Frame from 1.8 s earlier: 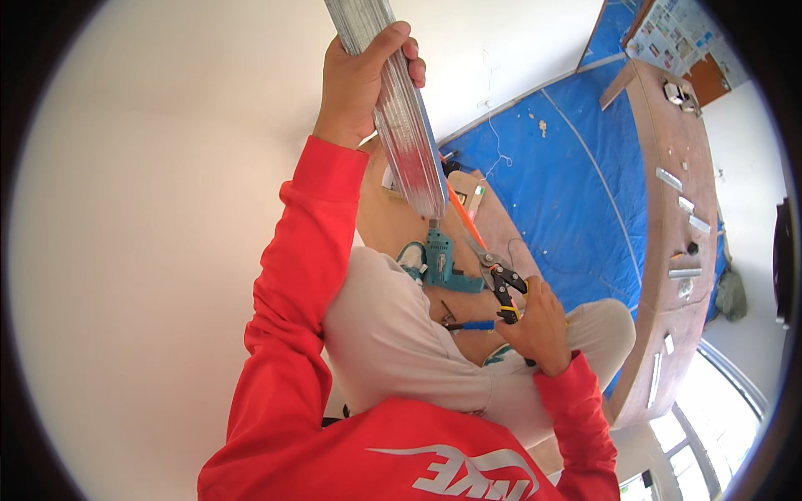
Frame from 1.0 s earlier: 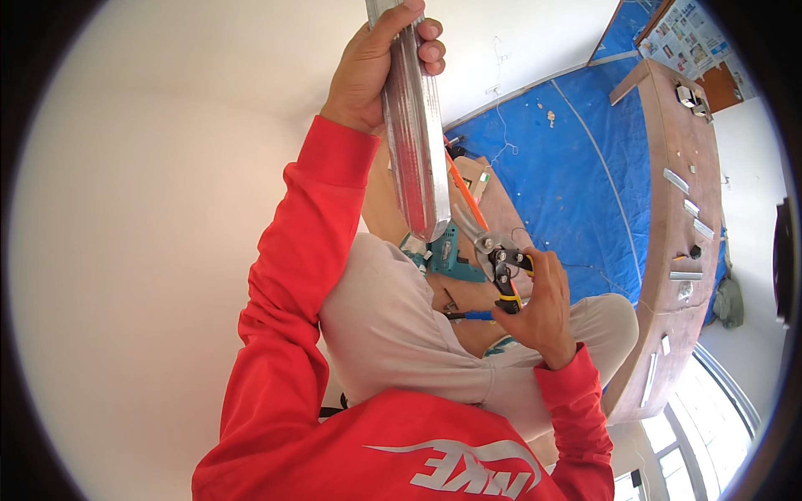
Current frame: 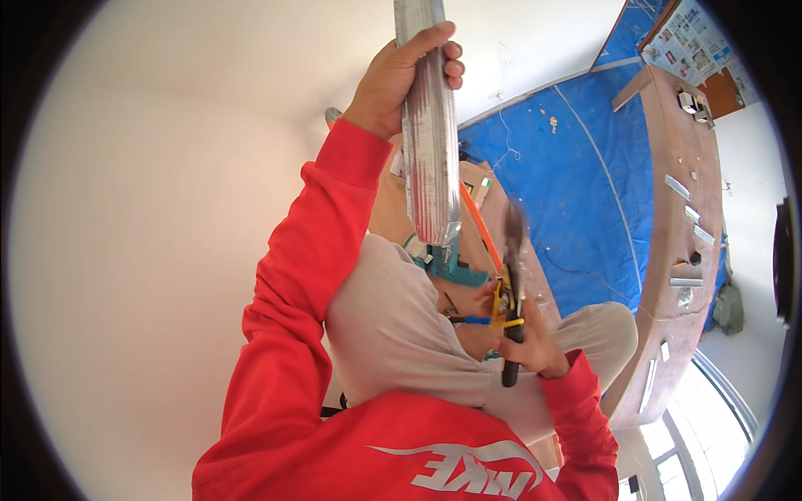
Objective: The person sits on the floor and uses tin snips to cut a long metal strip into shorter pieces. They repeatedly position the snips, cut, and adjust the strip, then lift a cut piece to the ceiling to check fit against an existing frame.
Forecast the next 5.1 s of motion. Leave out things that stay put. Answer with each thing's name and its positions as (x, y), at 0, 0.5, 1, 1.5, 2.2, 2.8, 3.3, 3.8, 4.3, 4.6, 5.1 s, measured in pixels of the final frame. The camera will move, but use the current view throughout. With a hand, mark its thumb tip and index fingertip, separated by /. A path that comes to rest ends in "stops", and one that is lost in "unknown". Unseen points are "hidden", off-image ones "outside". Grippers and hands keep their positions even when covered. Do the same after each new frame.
long silver ribbed metal channel: (427, 100) (478, 123) (494, 132) (472, 127) (486, 136) (491, 138) (499, 149) (471, 124) (484, 135) (487, 130) (468, 118)
yellow and black tin snips: (511, 288) (569, 268) (571, 251) (561, 253) (588, 255) (556, 260) (540, 276) (554, 283) (611, 260) (580, 277) (578, 268)
left hand: (452, 26)/(448, 37) (515, 71)/(505, 80) (544, 103)/(530, 104) (509, 79)/(493, 83) (526, 94)/(501, 82) (535, 111)/(513, 105) (535, 132)/(519, 129) (505, 91)/(493, 93) (528, 102)/(507, 91) (529, 97)/(509, 96) (501, 71)/(488, 78)
right hand: (493, 343)/(492, 277) (546, 347)/(523, 266) (584, 321)/(538, 264) (560, 314)/(527, 258) (587, 317)/(549, 255) (525, 331)/(519, 251) (519, 349)/(511, 261) (522, 364)/(507, 283) (617, 316)/(573, 257) (549, 355)/(537, 270) (561, 340)/(533, 272)

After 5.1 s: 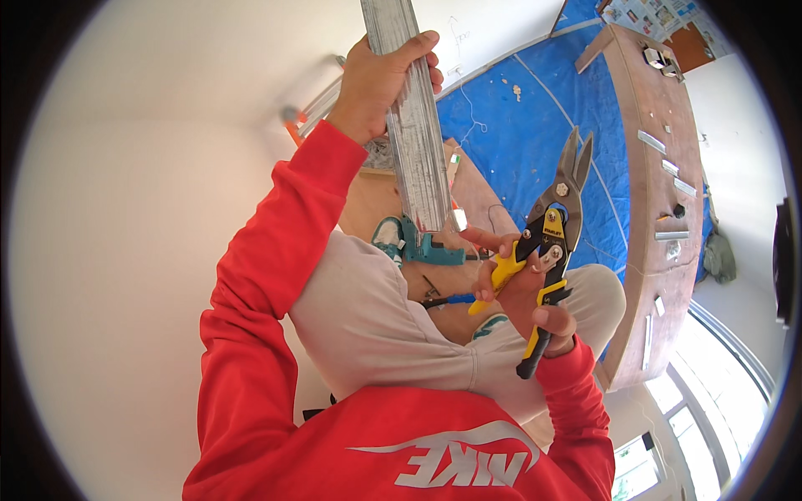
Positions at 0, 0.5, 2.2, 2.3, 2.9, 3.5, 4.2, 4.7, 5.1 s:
long silver ribbed metal channel: (410, 94) (440, 106) (495, 68) (498, 74) (515, 166) (551, 100) (464, 64) (477, 74) (483, 77)
yellow and black tin snips: (549, 235) (572, 216) (598, 223) (606, 225) (678, 246) (594, 221) (583, 205) (585, 212) (592, 213)
left hand: (437, 39)/(426, 49) (475, 57)/(451, 53) (474, 137)/(469, 96) (466, 146)/(464, 104) (426, 205)/(456, 160) (508, 118)/(533, 79) (450, 85)/(429, 46) (461, 93)/(440, 51) (467, 97)/(447, 53)
right hand: (539, 317)/(501, 246) (569, 289)/(522, 223) (556, 282)/(570, 204) (563, 280)/(580, 202) (647, 273)/(657, 210) (547, 274)/(569, 198) (543, 244)/(578, 200) (549, 248)/(587, 201) (555, 247)/(595, 201)

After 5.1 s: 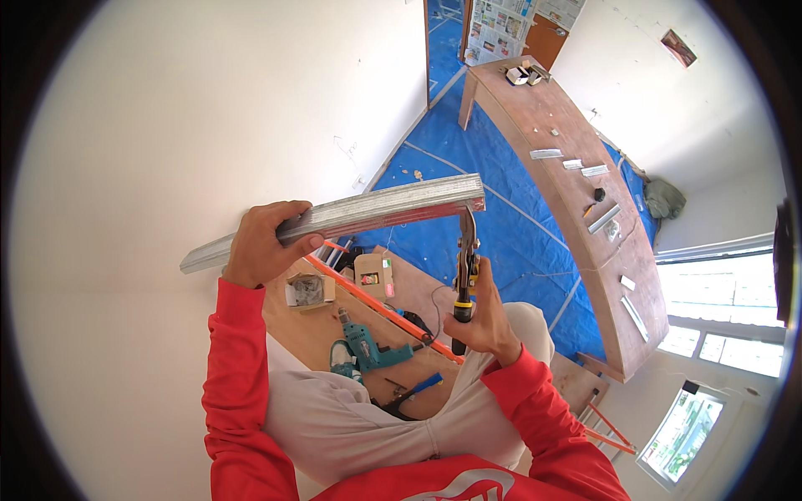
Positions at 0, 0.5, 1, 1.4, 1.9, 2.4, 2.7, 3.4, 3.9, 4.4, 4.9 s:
long silver ribbed metal channel: (333, 218) (325, 216) (305, 226) (323, 250) (323, 236) (280, 223) (276, 233) (289, 254) (301, 261) (313, 263) (317, 267)
yellow and black tin snips: (466, 273) (461, 268) (440, 277) (424, 289) (420, 284) (413, 315) (400, 342) (405, 371) (405, 376) (403, 381) (399, 385)
left hand: (325, 242)/(306, 209) (322, 238)/(300, 208) (310, 239)/(289, 219) (342, 261)/(332, 254) (327, 243)/(324, 232) (276, 223)/(285, 210) (265, 219)/(273, 212) (283, 237)/(288, 233) (295, 242)/(302, 238) (306, 246)/(312, 243) (311, 248)/(317, 249)
right hand: (447, 315)/(466, 262) (443, 314)/(457, 275) (429, 325)/(432, 299) (418, 335)/(422, 312) (421, 335)/(418, 312) (426, 363)/(413, 323) (427, 388)/(397, 346) (441, 407)/(397, 370) (443, 412)/(398, 381) (439, 414)/(395, 379) (427, 419)/(408, 399)

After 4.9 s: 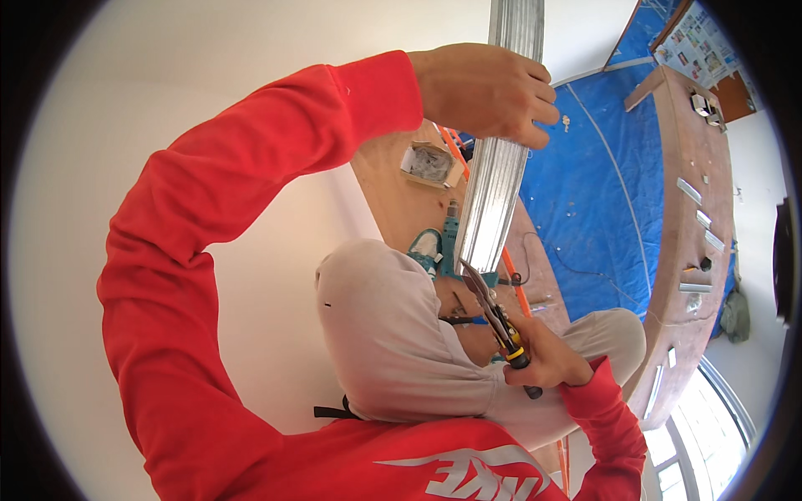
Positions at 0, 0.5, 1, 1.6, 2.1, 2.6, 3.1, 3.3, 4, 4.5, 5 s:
long silver ribbed metal channel: (504, 148) (481, 157) (483, 170) (502, 138) (461, 98) (435, 142) (521, 232) (515, 234) (540, 239) (581, 264) (585, 265)
yellow and black tin snips: (499, 323) (498, 306) (498, 307) (502, 294) (532, 307) (523, 348) (527, 398) (533, 410) (521, 417) (486, 419) (484, 421)
left hand: (507, 123)/(518, 129) (484, 132)/(478, 134) (489, 129)/(480, 131) (488, 113)/(497, 114) (466, 74)/(486, 68) (470, 102)/(480, 91) (560, 214)/(567, 200) (565, 217)/(573, 205) (587, 219)/(612, 219) (624, 245)/(661, 257) (622, 246)/(659, 255)
right hand: (505, 375)/(497, 342) (507, 353)/(503, 316) (516, 356)/(498, 317) (520, 340)/(525, 286) (527, 364)/(520, 311) (537, 401)/(505, 348) (540, 431)/(500, 389) (544, 443)/(502, 402) (536, 455)/(496, 410) (481, 461)/(459, 402) (477, 459)/(458, 401)

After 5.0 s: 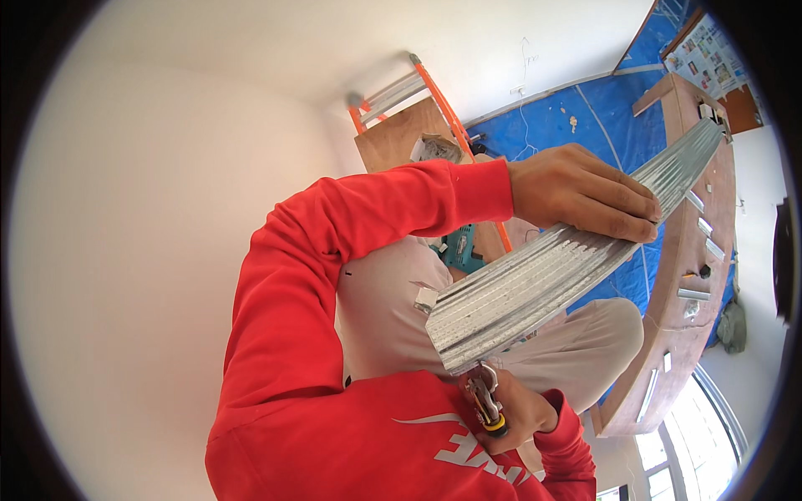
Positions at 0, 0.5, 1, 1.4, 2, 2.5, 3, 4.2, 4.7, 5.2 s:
long silver ribbed metal channel: (583, 248) (580, 245) (579, 243) (579, 242) (578, 239) (571, 236) (570, 239) (569, 241) (569, 232) (569, 227)
yellow and black tin snips: (484, 401) (491, 399) (489, 401) (488, 401) (487, 397) (487, 384) (489, 383) (484, 375) (488, 373) (490, 369)
right hand: (476, 438)/(459, 379) (482, 437)/(466, 372) (485, 439)/(464, 379) (484, 438)/(464, 379) (483, 437)/(464, 376) (473, 425)/(466, 385) (476, 429)/(455, 387) (472, 413)/(468, 350) (479, 418)/(471, 357) (477, 412)/(471, 350)

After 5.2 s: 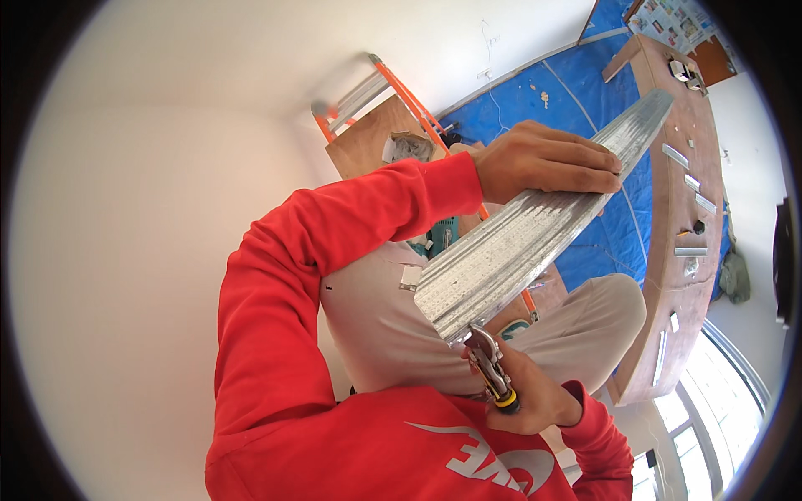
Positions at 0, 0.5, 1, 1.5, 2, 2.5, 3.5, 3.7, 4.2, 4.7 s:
long silver ribbed metal channel: (551, 212) (547, 214) (523, 192) (538, 199) (544, 168) (541, 164) (538, 176) (541, 176) (530, 176) (534, 170)
yellow and black tin snips: (490, 368) (489, 372) (545, 347) (577, 358) (599, 364) (571, 364) (571, 355) (563, 348) (559, 352) (594, 350)
left hand: (585, 193)/(619, 187) (578, 194)/(612, 194) (543, 173)/(583, 175) (554, 179)/(567, 180) (560, 143)/(570, 139) (552, 136)/(558, 134) (543, 156)/(552, 144) (546, 146)/(554, 144) (537, 140)/(544, 146) (534, 137)/(538, 137)
right hand: (483, 413)/(468, 352) (481, 412)/(481, 379) (548, 391)/(542, 360) (588, 405)/(581, 351) (584, 417)/(595, 365) (548, 408)/(573, 359) (548, 396)/(563, 364) (539, 386)/(553, 367) (538, 392)/(543, 378) (573, 392)/(577, 369)

